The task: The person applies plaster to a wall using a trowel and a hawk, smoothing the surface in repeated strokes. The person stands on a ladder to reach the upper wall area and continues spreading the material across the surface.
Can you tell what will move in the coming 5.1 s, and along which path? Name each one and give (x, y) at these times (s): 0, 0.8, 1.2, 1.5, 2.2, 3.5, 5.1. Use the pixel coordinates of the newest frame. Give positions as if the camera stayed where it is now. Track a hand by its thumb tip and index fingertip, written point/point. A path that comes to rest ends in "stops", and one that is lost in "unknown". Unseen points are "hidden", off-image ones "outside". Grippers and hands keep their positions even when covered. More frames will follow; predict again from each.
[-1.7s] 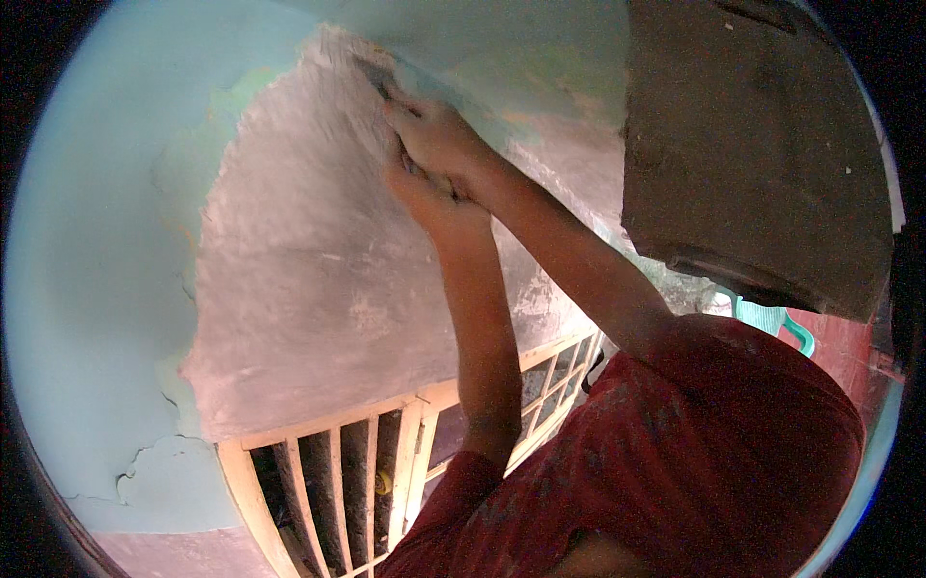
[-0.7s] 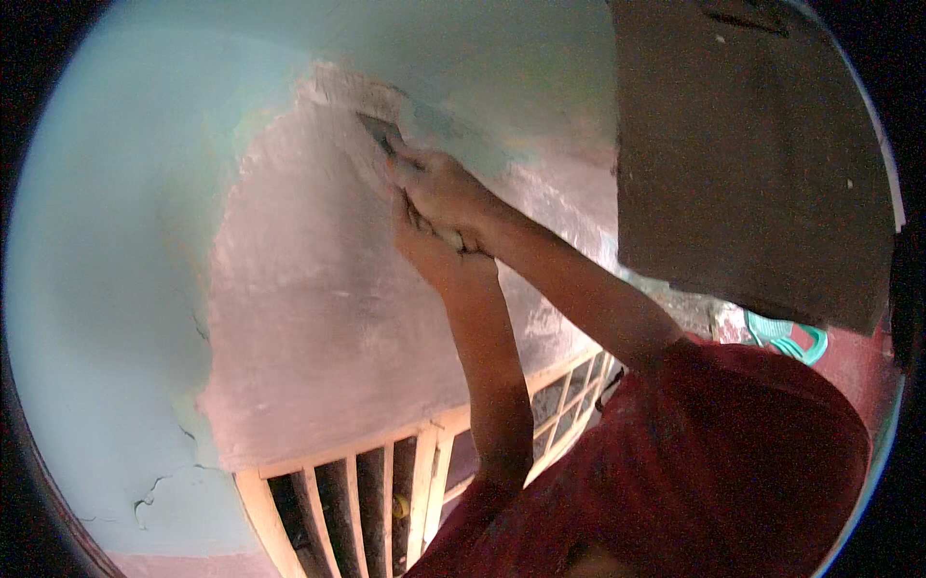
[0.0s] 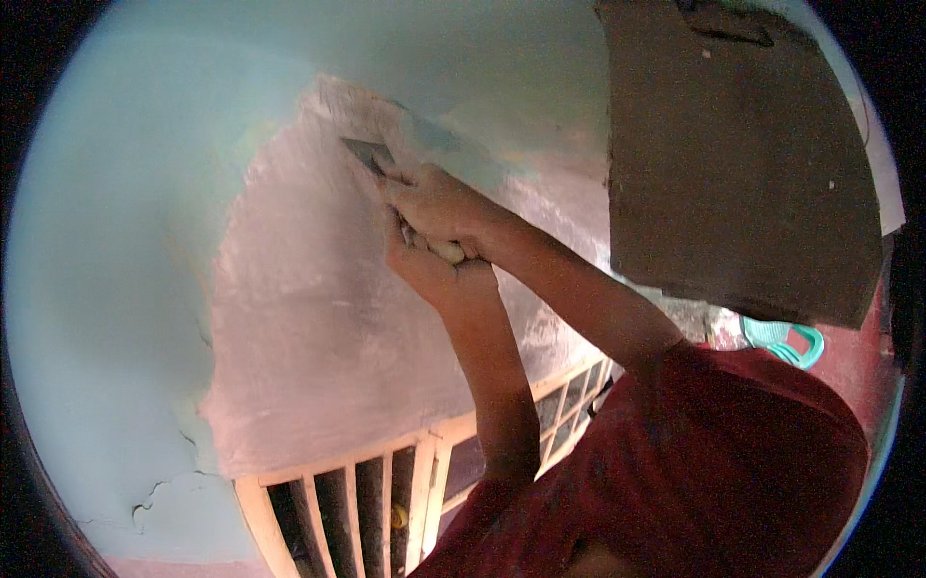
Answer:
metal putty scraper: (382, 168) (395, 139) (406, 152) (399, 154) (426, 147) (401, 139) (388, 135)
left hand: (383, 165)/(392, 144) (534, 361)/(541, 351) (486, 387)/(496, 379) (500, 404)/(506, 399) (410, 168)/(428, 168) (396, 128)/(414, 124) (385, 130)/(407, 125)
right hand: (362, 166)/(368, 140) (403, 185)/(402, 140) (423, 176)/(411, 145) (425, 172)/(406, 143) (436, 184)/(437, 121) (448, 167)/(431, 145) (434, 167)/(423, 147)

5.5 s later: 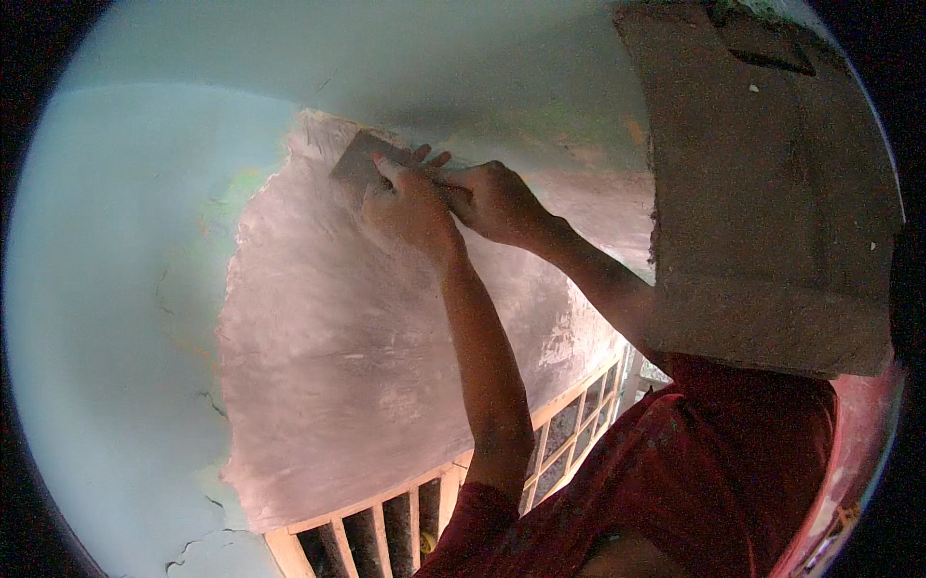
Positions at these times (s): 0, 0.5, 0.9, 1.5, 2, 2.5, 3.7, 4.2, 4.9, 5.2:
metal putty scraper: (386, 160) (393, 162) (399, 161) (394, 159) (354, 159) (410, 164) (420, 214) (428, 222) (422, 204) (417, 206)
left hand: (383, 153)/(406, 149) (395, 151)/(392, 145) (398, 152)/(421, 148) (393, 151)/(411, 144) (351, 150)/(376, 143) (408, 158)/(431, 157) (449, 237)/(461, 221) (422, 235)/(444, 218) (434, 218)/(441, 207) (420, 221)/(439, 207)
right hand: (444, 194)/(435, 177) (449, 192)/(441, 175) (451, 190)/(443, 172) (448, 190)/(440, 173) (410, 186)/(402, 164) (462, 198)/(455, 184) (443, 235)/(436, 225) (444, 243)/(438, 235) (431, 220)/(431, 243) (432, 234)/(420, 227)

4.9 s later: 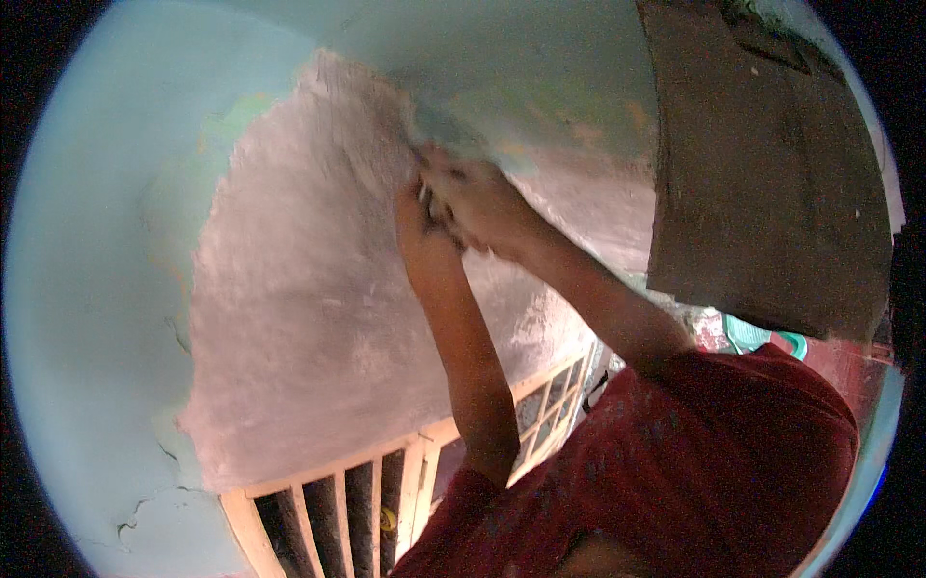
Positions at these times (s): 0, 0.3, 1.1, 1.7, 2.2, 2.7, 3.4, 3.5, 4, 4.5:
metal putty scraper: (415, 153) (410, 156) (401, 144) (407, 174) (417, 159) (423, 159) (434, 162) (433, 212) (442, 156) (430, 182)
left hand: (426, 169)/(433, 163) (410, 172)/(430, 162) (427, 188)/(420, 179) (441, 192)/(435, 174) (441, 204)/(449, 197) (445, 197)/(455, 187) (456, 202)/(459, 197) (458, 219)/(459, 209) (466, 184)/(464, 179) (463, 198)/(460, 191)
right hand: (423, 168)/(420, 193) (422, 182)/(410, 178) (416, 165)/(413, 150) (410, 170)/(414, 179) (433, 195)/(424, 201) (440, 184)/(434, 200) (445, 191)/(441, 209) (446, 222)/(448, 241) (456, 182)/(455, 201) (450, 210)/(446, 221)

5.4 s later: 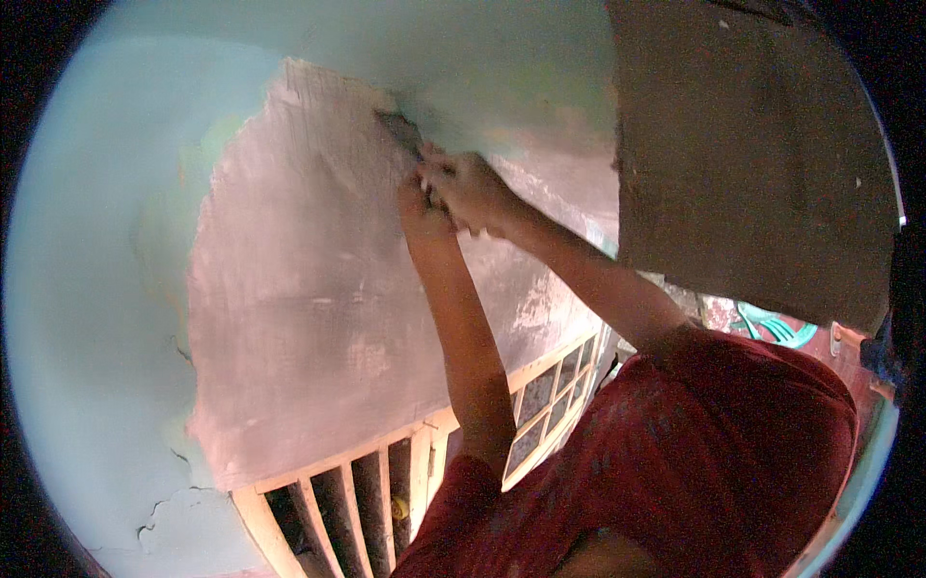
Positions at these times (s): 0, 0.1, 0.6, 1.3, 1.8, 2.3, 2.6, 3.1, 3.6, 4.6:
metal putty scraper: (412, 142) (409, 144) (400, 163) (450, 221) (431, 215) (394, 159) (384, 134) (361, 141) (380, 146) (401, 138)
left hand: (440, 175)/(444, 175) (437, 196)/(435, 192) (434, 153)/(428, 148) (441, 231)/(468, 214) (439, 237)/(464, 217) (401, 168)/(408, 184) (385, 136)/(387, 158) (368, 150)/(357, 153) (384, 138)/(374, 146) (410, 131)/(401, 127)
right hand: (423, 165)/(420, 169) (423, 169)/(424, 194) (414, 176)/(409, 178) (472, 245)/(464, 238) (464, 247)/(446, 215) (426, 196)/(409, 174) (419, 173)/(403, 169) (395, 171)/(380, 191) (409, 181)/(398, 198) (426, 164)/(408, 176)

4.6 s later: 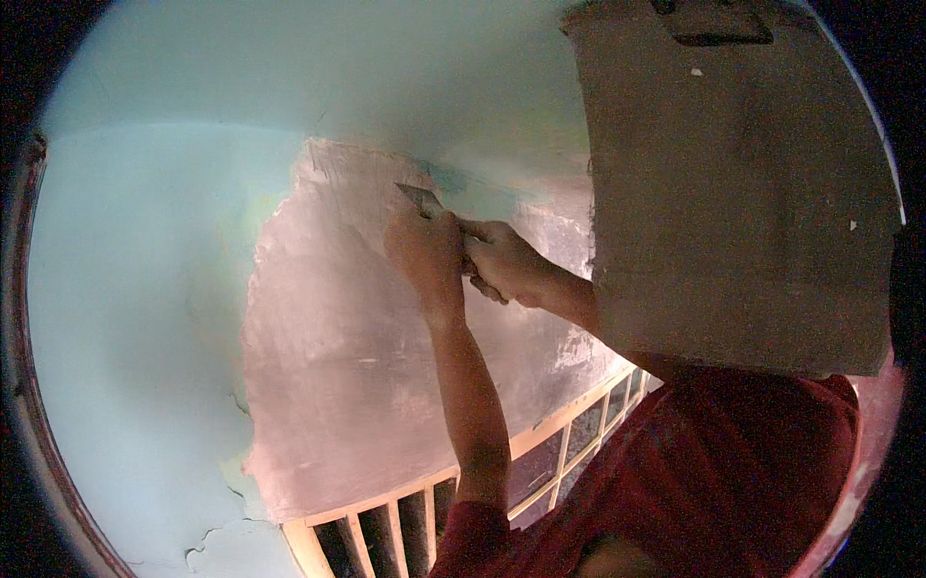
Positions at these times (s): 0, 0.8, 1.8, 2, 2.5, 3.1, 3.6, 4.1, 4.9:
metal putty scraper: (427, 204) (441, 200) (414, 193) (451, 209) (443, 209) (447, 209) (560, 339) (544, 387) (539, 364)
left hand: (435, 195)/(427, 192) (441, 206)/(441, 220) (443, 207)/(457, 219) (459, 213)/(471, 227) (461, 213)/(477, 229) (461, 213)/(473, 225) (565, 338)/(576, 332) (544, 390)/(555, 377) (520, 374)/(546, 353)
right hand: (452, 228)/(438, 239) (469, 259)/(459, 224) (459, 223)/(438, 193) (476, 231)/(459, 203) (480, 228)/(460, 203) (479, 230)/(457, 204) (585, 362)/(573, 338) (565, 386)/(600, 397) (556, 367)/(574, 395)

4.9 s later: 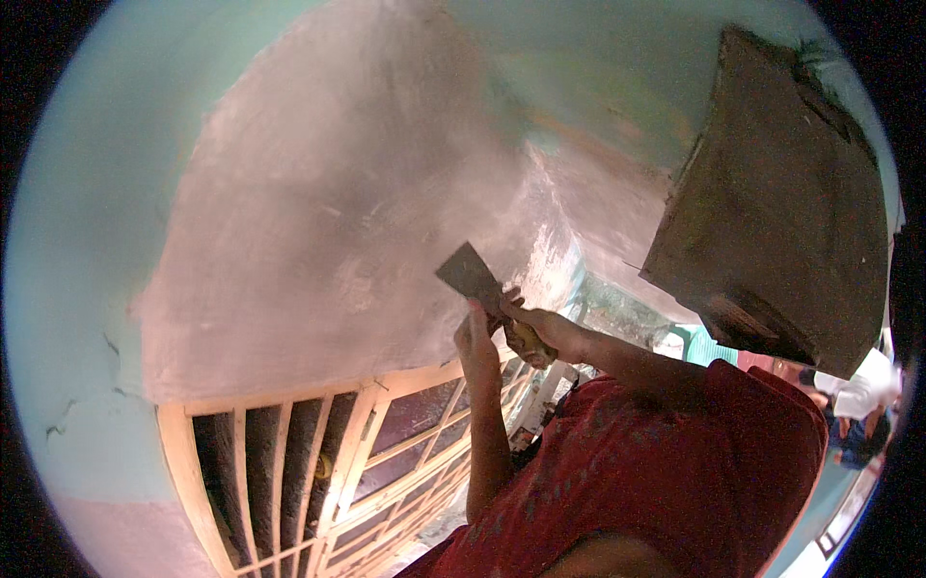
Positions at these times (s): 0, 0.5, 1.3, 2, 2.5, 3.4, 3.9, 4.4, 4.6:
metal putty scraper: (488, 295) (476, 156) (466, 148) (471, 138) (473, 122) (469, 112) (481, 117) (450, 101) (450, 120)
left hand: (471, 296)/(498, 287) (464, 172)/(491, 178) (462, 152)/(477, 160) (467, 152)/(483, 161) (453, 160)/(472, 169) (443, 143)/(465, 144) (460, 140)/(478, 144) (466, 127)/(484, 125) (452, 130)/(473, 133)
right hand: (504, 305)/(510, 340) (487, 173)/(485, 209) (474, 159)/(482, 196) (484, 140)/(487, 179) (476, 141)/(487, 179) (474, 116)/(472, 148) (484, 120)/(475, 152) (487, 115)/(493, 152) (475, 114)/(481, 154)

